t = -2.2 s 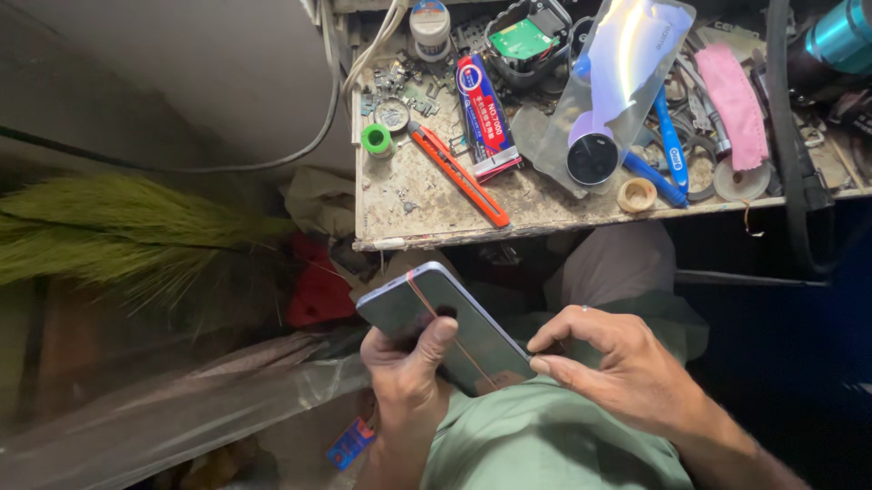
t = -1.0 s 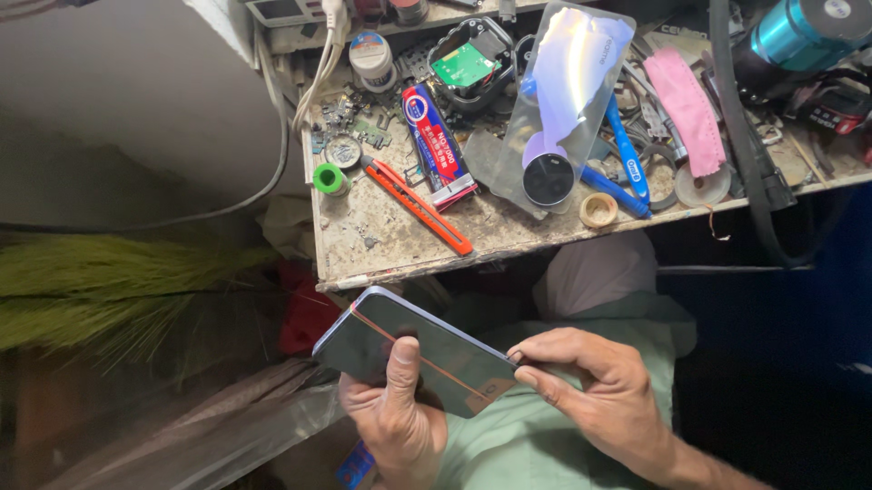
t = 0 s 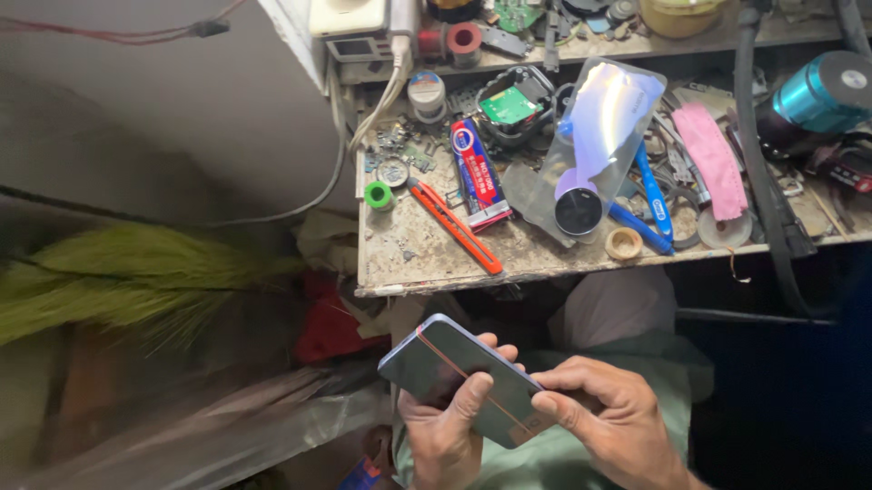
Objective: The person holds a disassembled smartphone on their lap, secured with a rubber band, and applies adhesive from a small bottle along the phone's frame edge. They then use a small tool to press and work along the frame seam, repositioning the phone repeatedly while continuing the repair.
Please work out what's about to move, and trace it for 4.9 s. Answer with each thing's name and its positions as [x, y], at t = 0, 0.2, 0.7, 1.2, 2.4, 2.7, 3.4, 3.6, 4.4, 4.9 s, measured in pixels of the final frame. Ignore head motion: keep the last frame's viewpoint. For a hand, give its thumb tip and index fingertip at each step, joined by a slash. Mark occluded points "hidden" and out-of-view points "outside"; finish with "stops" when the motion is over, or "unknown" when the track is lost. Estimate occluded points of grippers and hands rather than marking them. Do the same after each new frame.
purple smartphone with rubber band: [466, 381] [465, 415] [510, 403] [441, 436] [363, 426] [348, 422] [350, 423] [349, 422] [358, 430] [366, 438]
iridescent phone back cover in plastic sleeve: [601, 144] [601, 144] [601, 144] [601, 144] [617, 166] [538, 167] [509, 217] stops
small grey precision screwdriver: [688, 169] [688, 169] [688, 169] [688, 169] hidden hidden hidden hidden [693, 168] [524, 286]
pink cloth strip: [711, 161] [711, 161] [711, 161] [711, 161] [711, 161] [694, 165] [654, 176] [652, 175] [675, 225] [675, 225]
left hand: [486, 384]/[469, 342] [511, 413]/[491, 376] [503, 455]/[531, 427] [405, 422]/[451, 364] [336, 423]/[377, 372] [334, 421]/[355, 371] [335, 423]/[359, 374] [334, 424]/[355, 370] [337, 427]/[355, 373] [354, 440]/[361, 377]
right hand: [544, 407]/[532, 388] [554, 399]/[531, 373] [571, 431]/[535, 432] [530, 458]/[505, 447] [659, 191]/[656, 198] [595, 176]/[591, 182] [647, 241]/[653, 219] [649, 241]/[654, 226] [672, 172]/[700, 173] [513, 329]/[505, 309]

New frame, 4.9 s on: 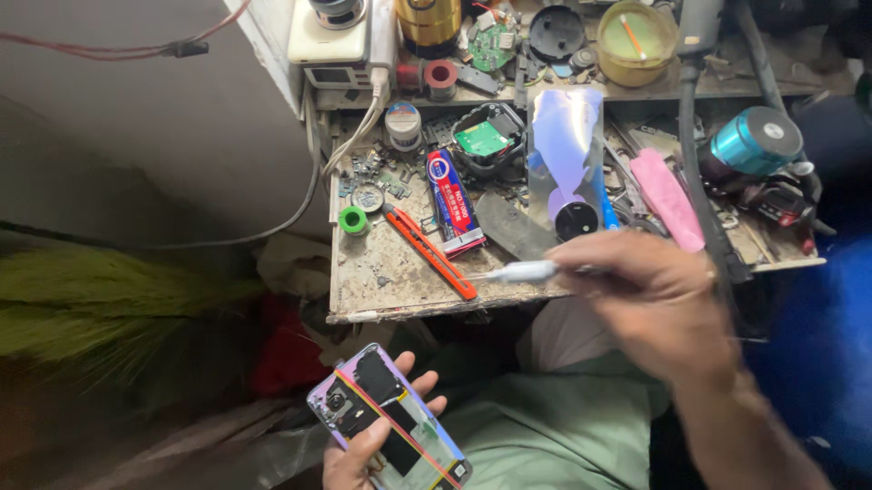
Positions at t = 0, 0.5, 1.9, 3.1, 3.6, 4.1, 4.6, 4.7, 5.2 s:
purple smartphone with rubber band: [388, 422] [398, 441] [507, 443] [495, 450] [491, 437] [478, 415] [451, 417] [447, 418] [436, 418]
small grey precision screwdriver: [535, 271] [451, 285] [558, 396] [534, 445] [516, 446] [515, 441] [506, 446] [502, 446] [484, 453]
left hand: [378, 421]/[377, 359] [396, 437]/[384, 372] [504, 421]/[504, 398] [492, 424]/[404, 367] [493, 423]/[412, 370] [483, 416]/[415, 379] [462, 423]/[390, 397] [459, 423]/[386, 400] [449, 425]/[376, 405]
right hand: [564, 279]/[558, 257] [472, 291]/[459, 275] [592, 394]/[578, 379] [549, 466]/[550, 446] [531, 465]/[529, 445] [525, 455]/[527, 423] [513, 463]/[519, 426] [503, 460]/[510, 424] [490, 470]/[492, 430]

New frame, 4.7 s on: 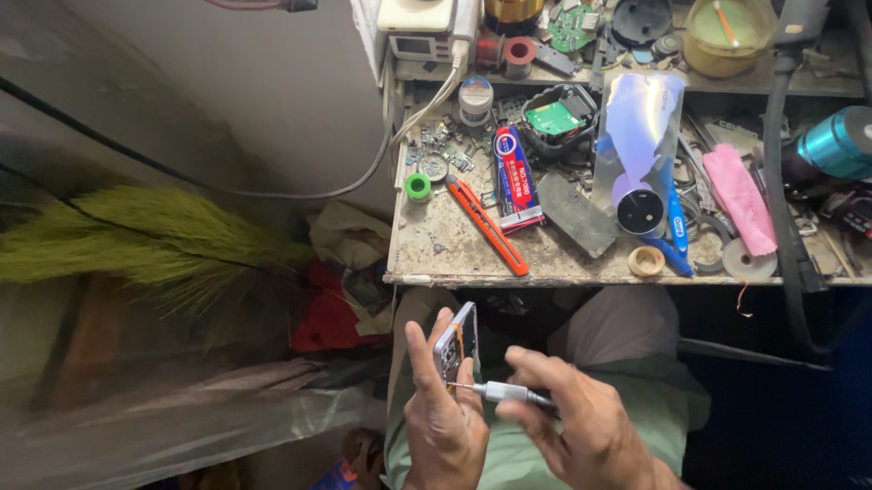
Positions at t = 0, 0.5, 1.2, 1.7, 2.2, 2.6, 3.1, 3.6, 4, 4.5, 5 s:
purple smartphone with rubber band: [459, 357] [449, 355] [434, 362] [426, 397] [416, 405] [422, 402] [447, 417] [459, 416] stops
small grey precision screwdriver: [508, 392] [490, 396] [468, 403] [508, 369] [473, 262] [476, 266] [520, 385] [529, 391] [528, 387] [516, 380] [522, 387]
left hand: [469, 368]/[404, 327] [460, 369]/[394, 330] [450, 374]/[384, 339] [427, 381]/[367, 330] [397, 395]/[403, 356] [404, 388]/[402, 347] [441, 394]/[425, 351] [455, 395]/[454, 365] [456, 393]/[454, 363] [453, 389]/[451, 360] [452, 385]/[455, 358]
right hand: [508, 405]/[519, 369] [494, 412]/[500, 372] [473, 417]/[477, 384] [497, 385]/[506, 361] [465, 271]/[471, 250] [466, 275]/[473, 255] [520, 398]/[524, 373] [527, 405]/[532, 380] [523, 402]/[528, 377] [516, 405]/[513, 382] [524, 406]/[525, 381]

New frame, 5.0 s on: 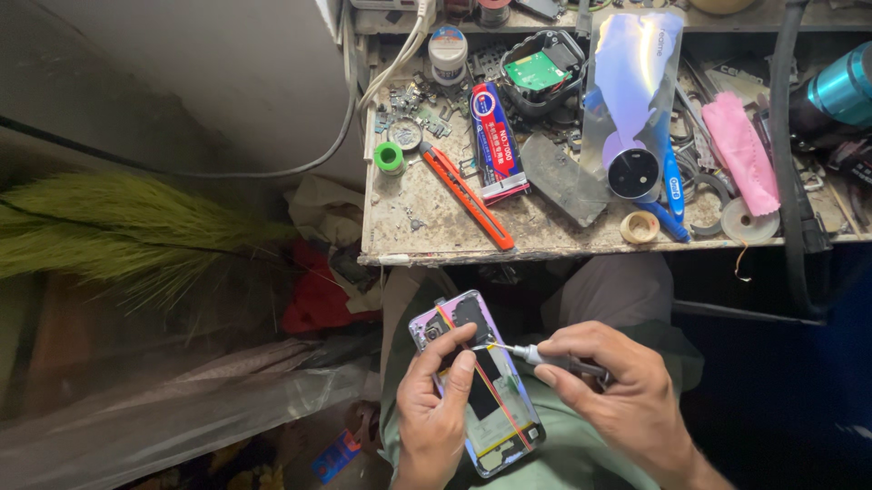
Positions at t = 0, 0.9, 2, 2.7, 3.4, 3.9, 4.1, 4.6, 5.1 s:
purple smartphone with rubber band: [477, 384] [476, 388] [466, 360] [454, 354] [457, 354] [455, 353] [455, 354] [452, 353] [431, 365]
small grey precision screwdriver: [541, 357] [530, 363] [537, 363] [523, 371] [516, 362] [525, 368] [525, 368] [521, 366] [512, 318]
left hand: [469, 358]/[470, 331] [475, 356]/[479, 348] [473, 378]/[485, 348] [453, 393]/[476, 356] [453, 392]/[479, 355] [452, 389]/[477, 356] [452, 393]/[479, 358] [445, 390]/[475, 355] [436, 364]/[437, 341]
right hand: [543, 375]/[544, 351] [540, 384]/[536, 360] [527, 375]/[535, 345] [506, 378]/[510, 341] [513, 368]/[512, 335] [515, 374]/[521, 320] [514, 376]/[516, 321] [510, 366]/[515, 330] [507, 338]/[514, 317]

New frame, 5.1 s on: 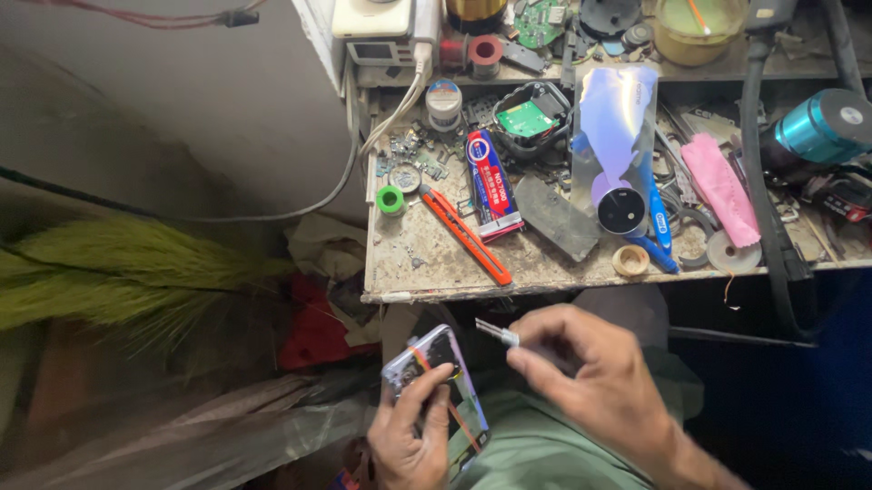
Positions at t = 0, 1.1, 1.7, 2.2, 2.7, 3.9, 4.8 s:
purple smartphone with rubber band: [439, 392] [492, 358] [503, 367] [501, 369] [499, 373] [487, 368] [486, 367]
small grey precision screwdriver: [519, 342] [553, 324] [557, 343] [556, 342] [559, 314] [537, 320] [539, 317]
left hand: [443, 392]/[444, 368] [499, 337]/[493, 308] [504, 337]/[511, 325] [508, 339]/[514, 326] [510, 349]/[512, 326] [499, 356]/[504, 332] [495, 361]/[505, 336]
right hand: [515, 362]/[520, 340] [564, 337]/[556, 313] [566, 356]/[555, 332] [568, 357]/[558, 335] [574, 335]/[573, 310] [548, 340]/[547, 316] [552, 330]/[553, 306]

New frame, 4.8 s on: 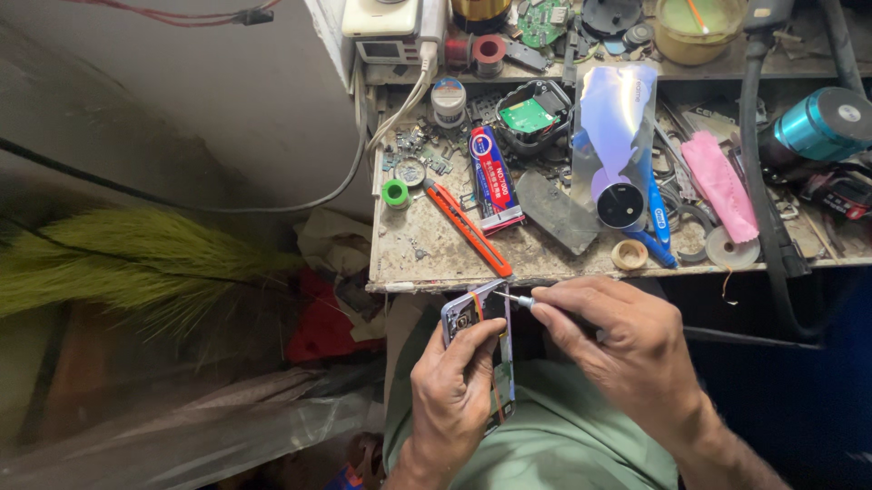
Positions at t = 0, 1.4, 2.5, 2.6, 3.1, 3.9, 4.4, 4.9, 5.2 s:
purple smartphone with rubber band: [480, 351] [466, 319] [459, 320] [443, 340] [409, 350] [483, 343] [486, 341] [486, 343] [490, 349]
small grey precision screwdriver: [530, 302] [530, 306] [526, 295] [529, 267] [445, 219] [538, 317] [541, 305] [542, 306] [530, 285]
left hand: [488, 345]/[498, 321] [476, 353]/[486, 313] [469, 335]/[478, 305] [454, 331]/[455, 308] [418, 329]/[418, 308] [482, 312]/[487, 300] [490, 313]/[496, 302] [491, 311]/[499, 302] [497, 320]/[501, 299]
right hand: [543, 314]/[544, 291] [522, 308]/[523, 286] [515, 299]/[526, 271] [517, 284]/[527, 263] [424, 224]/[426, 209] [539, 330]/[535, 309] [546, 321]/[542, 298] [547, 323]/[539, 300] [538, 302]/[536, 278]

